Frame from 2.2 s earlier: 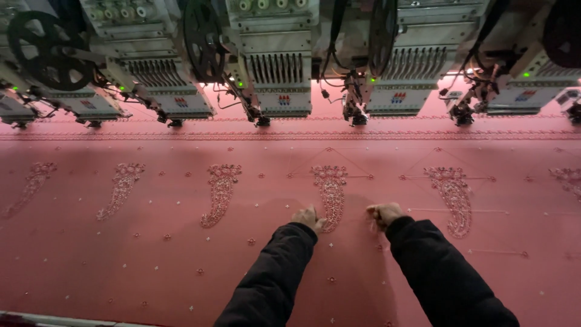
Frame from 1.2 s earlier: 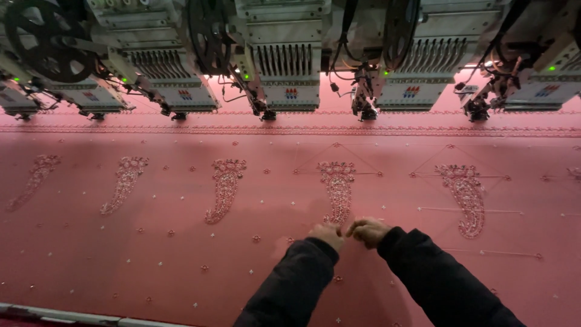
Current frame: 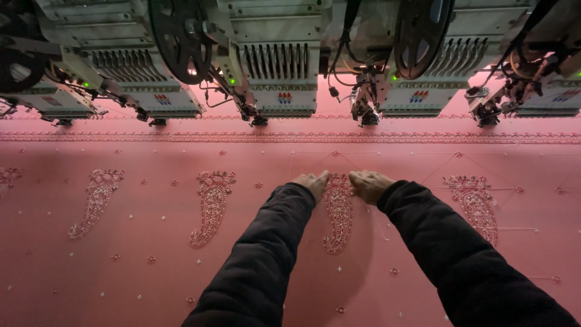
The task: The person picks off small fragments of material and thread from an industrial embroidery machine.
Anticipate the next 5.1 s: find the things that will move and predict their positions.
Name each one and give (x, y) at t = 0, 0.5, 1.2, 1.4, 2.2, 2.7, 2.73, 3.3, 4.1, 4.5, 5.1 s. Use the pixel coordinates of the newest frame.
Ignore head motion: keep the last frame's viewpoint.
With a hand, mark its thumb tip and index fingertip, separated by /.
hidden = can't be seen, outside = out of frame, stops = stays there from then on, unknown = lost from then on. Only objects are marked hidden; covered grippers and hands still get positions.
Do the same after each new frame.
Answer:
bunch of pink thread scraps: hidden hidden (389, 205) hidden hidden hidden hidden hidden hidden hidden (330, 175)
left hand: (319, 197)/(325, 180) (336, 201)/(337, 194) (330, 192)/(331, 185) (332, 181)/(341, 168) (356, 181)/(354, 177) (340, 217)/(346, 211) (338, 215)/(345, 211) (352, 170)/(343, 155) (346, 167)/(348, 164) (342, 193)/(337, 193) (317, 176)/(308, 169)
right hand: (352, 192)/(352, 181) (358, 202)/(354, 202) (381, 181)/(382, 179) (357, 188)/(375, 183) (363, 184)/(364, 186) (362, 221)/(364, 227) (364, 224)/(365, 230) (354, 170)/(364, 157) (360, 166)/(358, 167) (360, 201)/(351, 207) (326, 165)/(325, 168)

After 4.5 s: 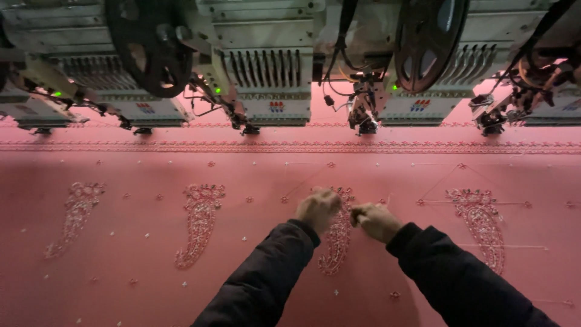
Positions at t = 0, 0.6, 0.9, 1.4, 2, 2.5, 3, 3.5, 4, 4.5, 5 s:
bunch of pink thread scraps: hidden (326, 185) (320, 178) (324, 186) (314, 184) (303, 181) (293, 177) hidden hidden hidden hidden
left hand: (338, 205)/(333, 205) (312, 185)/(303, 177) (309, 184)/(303, 181) (313, 209)/(312, 202) (286, 187)/(287, 184) (294, 182)/(292, 182) (295, 185)/(292, 194) (312, 190)/(310, 195) (309, 173)/(307, 163) (304, 165)/(308, 163) (299, 180)/(301, 182)
right hand: (357, 214)/(347, 220) (322, 174)/(320, 177) (318, 166)/(313, 169) (328, 182)/(324, 180) (313, 176)/(311, 179) (292, 170)/(303, 174) (292, 170)/(289, 175) (326, 180)/(323, 183) (318, 176)/(322, 167) (316, 167)/(315, 163) (311, 191)/(307, 190)

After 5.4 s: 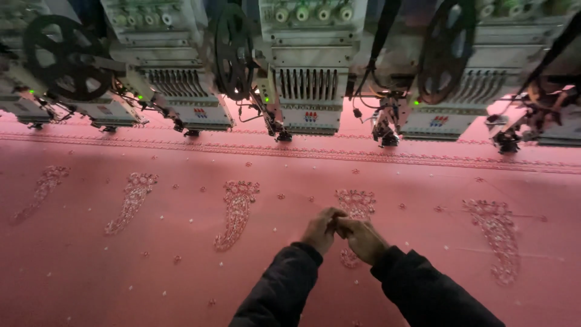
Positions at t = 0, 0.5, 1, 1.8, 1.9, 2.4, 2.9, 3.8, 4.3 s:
left hand: (337, 217)/(344, 211) (380, 302)/(385, 320) outside outside outside outside outside outside outside
right hand: (348, 231)/(336, 235) (381, 294)/(383, 311) outside outside outside outside outside outside outside

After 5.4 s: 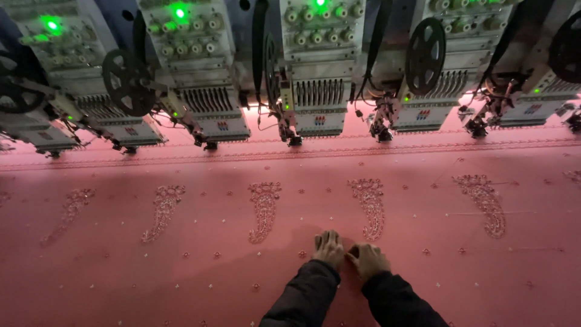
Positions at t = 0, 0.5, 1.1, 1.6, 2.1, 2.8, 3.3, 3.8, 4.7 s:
left hand: (339, 248)/(335, 243) (329, 254)/(332, 246) (325, 243)/(327, 238) (328, 244)/(332, 245) (339, 263)/(344, 264) outside outside outside (354, 300)/(357, 301)
right hand: (348, 256)/(352, 257) (348, 257)/(355, 257) (334, 249)/(333, 248) (338, 249)/(332, 247) (350, 271)/(343, 270) outside outside outside outside

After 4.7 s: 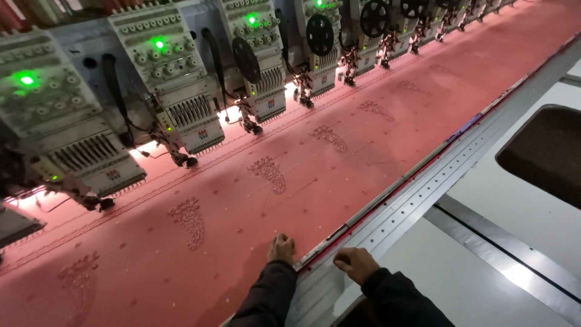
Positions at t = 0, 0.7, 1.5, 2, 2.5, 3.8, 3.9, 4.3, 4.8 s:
left hand: (290, 250)/(292, 250) (296, 251)/(288, 248) (292, 252)/(294, 248) (358, 284)/(354, 279) (400, 319)/(402, 315) (382, 191)/(370, 186) (385, 189)/(372, 186) (387, 188)/(377, 185) (374, 196)/(370, 195)
right hand: (335, 265)/(335, 266) (296, 256)/(295, 252) (295, 254)/(293, 251) (360, 283)/(355, 280) outside (397, 183)/(395, 187) (397, 184)/(395, 188) (398, 184)/(394, 186) (382, 185)/(377, 189)

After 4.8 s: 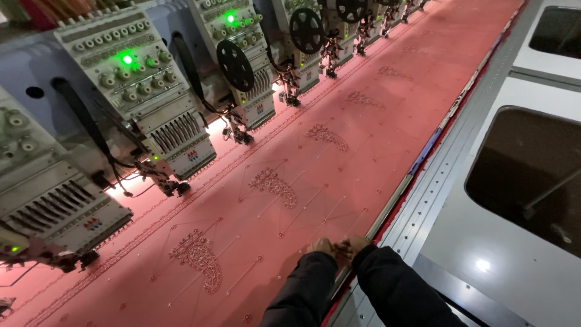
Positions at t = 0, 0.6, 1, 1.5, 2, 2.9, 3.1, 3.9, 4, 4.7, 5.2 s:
small wad of pink thread: hidden (339, 247) (368, 247) (367, 236) hidden hidden hidden hidden hidden hidden hidden
left hand: (337, 253)/(331, 250) (337, 262)/(333, 264) (362, 260)/(362, 261) (346, 257)/(347, 255) (332, 257)/(335, 254) (303, 248)/(302, 242) (317, 248)/(305, 243) (316, 235)/(317, 239) (312, 241)/(315, 243) (326, 219)/(329, 217) (340, 222)/(339, 220)
right hand: (343, 239)/(339, 244) (338, 245)/(332, 239) (376, 244)/(368, 237) (367, 235)/(366, 229) (351, 218)/(350, 221) (346, 243)/(347, 241) (344, 246)/(340, 242) (343, 225)/(345, 224) (345, 225)/(344, 224) (348, 211)/(347, 216) (348, 220)/(346, 222)

